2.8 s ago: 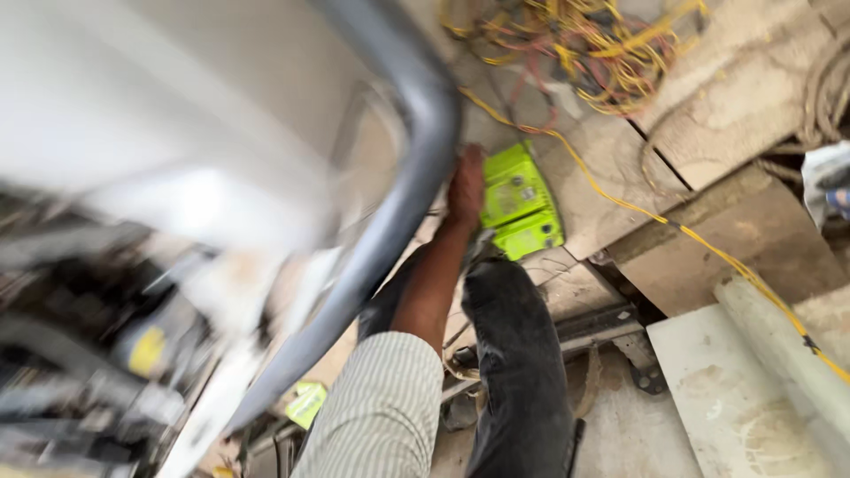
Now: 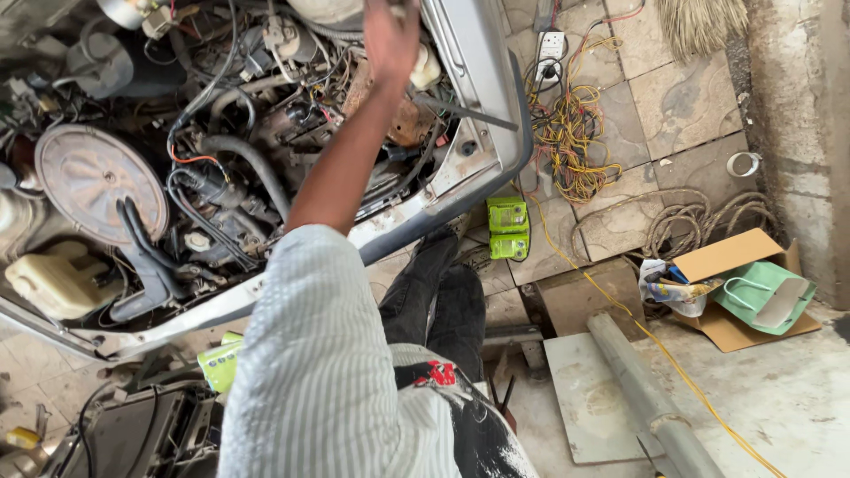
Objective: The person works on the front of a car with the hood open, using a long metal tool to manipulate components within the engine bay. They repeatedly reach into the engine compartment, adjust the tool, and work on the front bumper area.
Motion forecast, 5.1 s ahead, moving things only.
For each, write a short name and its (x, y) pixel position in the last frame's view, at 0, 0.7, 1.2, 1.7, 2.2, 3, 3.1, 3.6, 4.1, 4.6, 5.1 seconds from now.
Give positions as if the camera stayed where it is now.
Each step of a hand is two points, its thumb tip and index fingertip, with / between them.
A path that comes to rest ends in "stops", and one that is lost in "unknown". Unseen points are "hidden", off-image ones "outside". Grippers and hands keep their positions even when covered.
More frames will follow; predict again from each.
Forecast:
black T-handle socket wrench: (505, 396) (549, 365) (559, 324) (481, 321) (316, 315) (22, 289) (0, 294) (11, 319) outside (10, 307) (54, 329)
left hand: outside (354, 271)/(345, 259) (340, 321)/(335, 311) (294, 388)/(291, 378) (255, 404)/(256, 395) (64, 346)/(71, 333) (43, 329)/(48, 315) outside/(8, 274) outside (14, 285)/(26, 277) (65, 313)/(82, 299)
right hand: (495, 393)/(485, 401) (533, 365)/(526, 373) (543, 326)/(545, 333) (477, 344)/(485, 347) (310, 332)/(319, 326) (18, 298)/(36, 299) (19, 304)/(36, 303) (28, 363)/(33, 352) (50, 338)/(52, 331) (28, 362)/(31, 362) (45, 382)/(51, 377)

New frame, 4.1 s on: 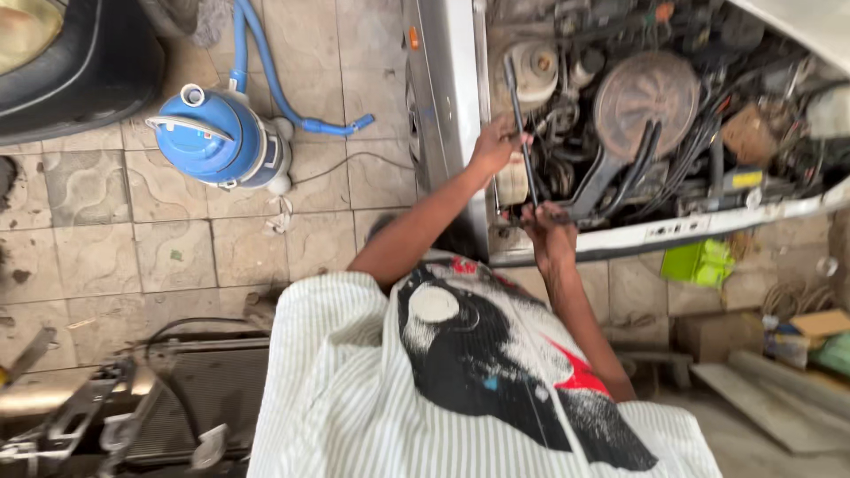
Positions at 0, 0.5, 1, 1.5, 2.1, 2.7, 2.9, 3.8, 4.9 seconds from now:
black T-handle socket wrench: (523, 146) (513, 166) (491, 205) (473, 247) (472, 296) (479, 307) (487, 308) (460, 307) (460, 287)
left hand: (530, 131)/(530, 115) (528, 149)/(526, 147) (512, 194)/(513, 189) (476, 228)/(487, 225) (488, 241)/(499, 216) (482, 260)/(481, 258) (490, 262)/(488, 263) (462, 272)/(455, 257) (461, 286)/(465, 289)
right hand: (538, 208)/(544, 202) (518, 222)/(526, 223) (464, 253)/(474, 250) (468, 297)/(478, 292) (463, 373)/(472, 370) (489, 366)/(493, 365) (495, 362)/(503, 361) (470, 348)/(474, 345) (484, 346)/(480, 342)

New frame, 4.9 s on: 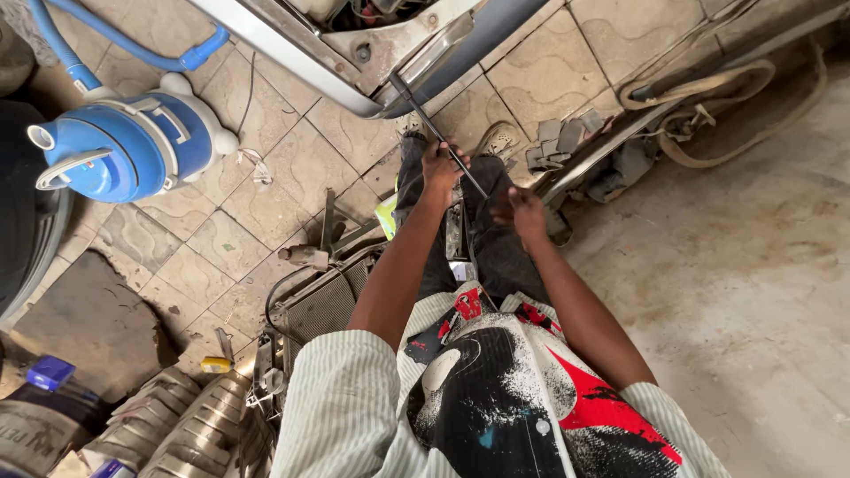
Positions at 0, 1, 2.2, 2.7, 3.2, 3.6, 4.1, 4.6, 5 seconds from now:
right hand: (507, 190)/(503, 186) (476, 208)/(481, 199) (501, 202)/(496, 199) (504, 191)/(490, 196) (497, 194)/(485, 198) (503, 202)/(511, 186) (499, 201)/(495, 190) (487, 207)/(488, 200) (503, 198)/(483, 206)

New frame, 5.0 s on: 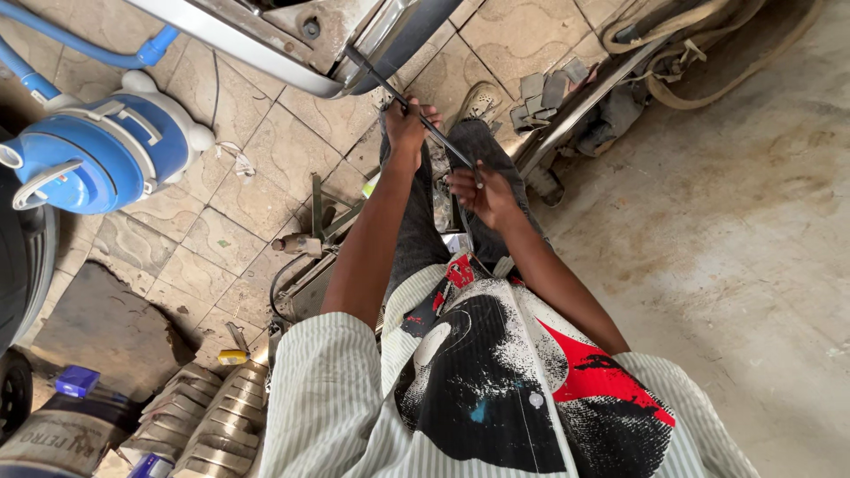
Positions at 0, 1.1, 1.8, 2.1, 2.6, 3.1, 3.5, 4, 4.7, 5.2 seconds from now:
black T-handle socket wrench: (414, 112) (412, 114) (420, 137) (458, 139) (513, 85) outside outside outside outside outside
left hand: (415, 101)/(416, 98) (420, 111)/(414, 99) (425, 131)/(419, 123) (456, 115)/(450, 113) (521, 58)/(517, 57) outside outside outside outside outside
right hand: (485, 163)/(466, 174) (475, 169)/(469, 174) (488, 177)/(489, 163) (521, 174)/(522, 155) (561, 130)/(569, 139) (681, 48)/(672, 57) (708, 42)/(705, 39) outside outside outside

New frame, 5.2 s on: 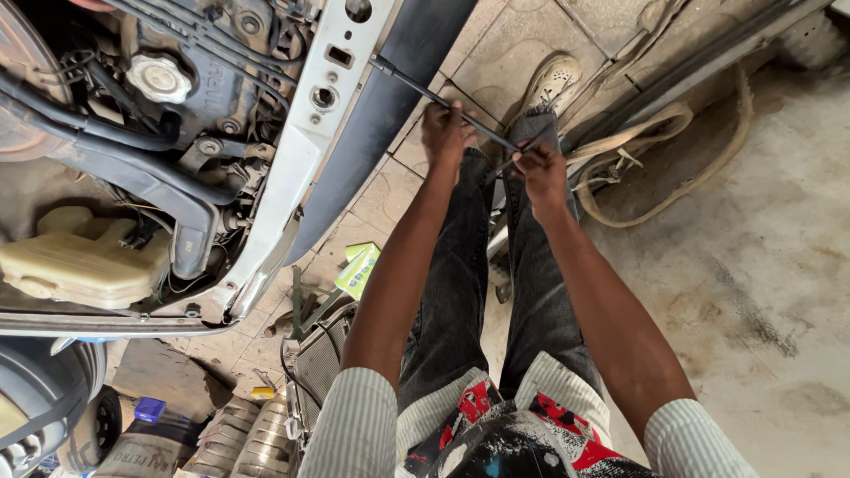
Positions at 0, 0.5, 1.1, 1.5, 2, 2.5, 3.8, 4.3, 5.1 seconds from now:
black T-handle socket wrench: (448, 106) (450, 107) (442, 110) (449, 109) (444, 110) (448, 107) (525, 182) (487, 195) (470, 164)
left hand: (458, 99)/(457, 103) (456, 97)/(461, 98) (448, 93)/(444, 90) (447, 94)/(445, 84) (442, 86)/(437, 79) (442, 82)/(439, 75) (512, 150)/(507, 158) (457, 166)/(465, 175) (429, 135)/(437, 142)
right hand: (520, 146)/(519, 147) (519, 152)/(510, 150) (508, 157)/(502, 150) (524, 149)/(511, 152) (505, 155)/(501, 159) (525, 150)/(515, 149) (662, 118)/(648, 107) unknown

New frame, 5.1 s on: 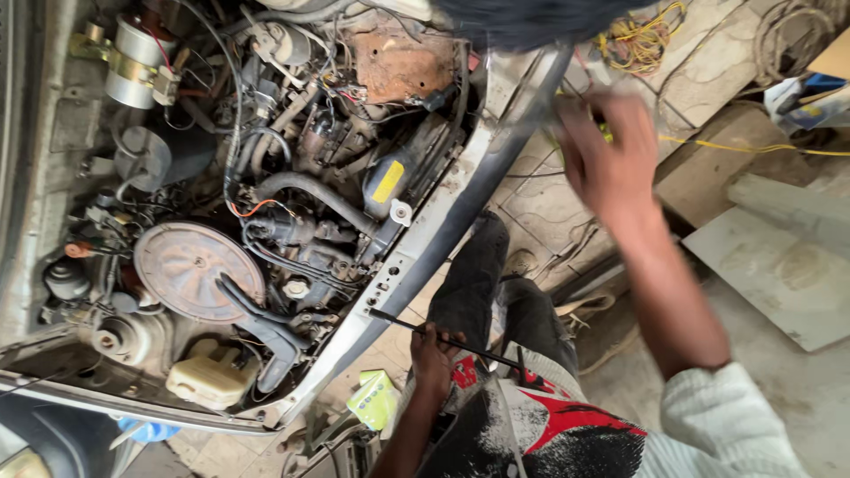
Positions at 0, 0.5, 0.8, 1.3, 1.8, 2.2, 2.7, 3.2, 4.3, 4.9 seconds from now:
black T-handle socket wrench: (452, 343) (454, 345) (460, 390) (422, 410) (392, 452) outside outside outside outside outside
gray T-handle wrench with thin silver shaft: hidden (631, 298) (565, 320) (489, 384) (412, 396) (342, 398) (187, 352) (150, 365) (150, 334) (196, 321)
left hand: (429, 325)/(434, 328) (440, 334)/(444, 337) (442, 380)/(445, 380) (404, 405)/(408, 403) (369, 458)/(373, 454) outside outside outside outside outside
right hand: (568, 130)/(569, 115) (624, 299)/(635, 301) (591, 338)/(604, 334) (507, 389)/(514, 379) (419, 404)/(419, 394) (345, 410)/(338, 404) (210, 366)/(196, 370) (160, 375)/(144, 381) (147, 334)/(140, 344) (206, 334)/(213, 331)

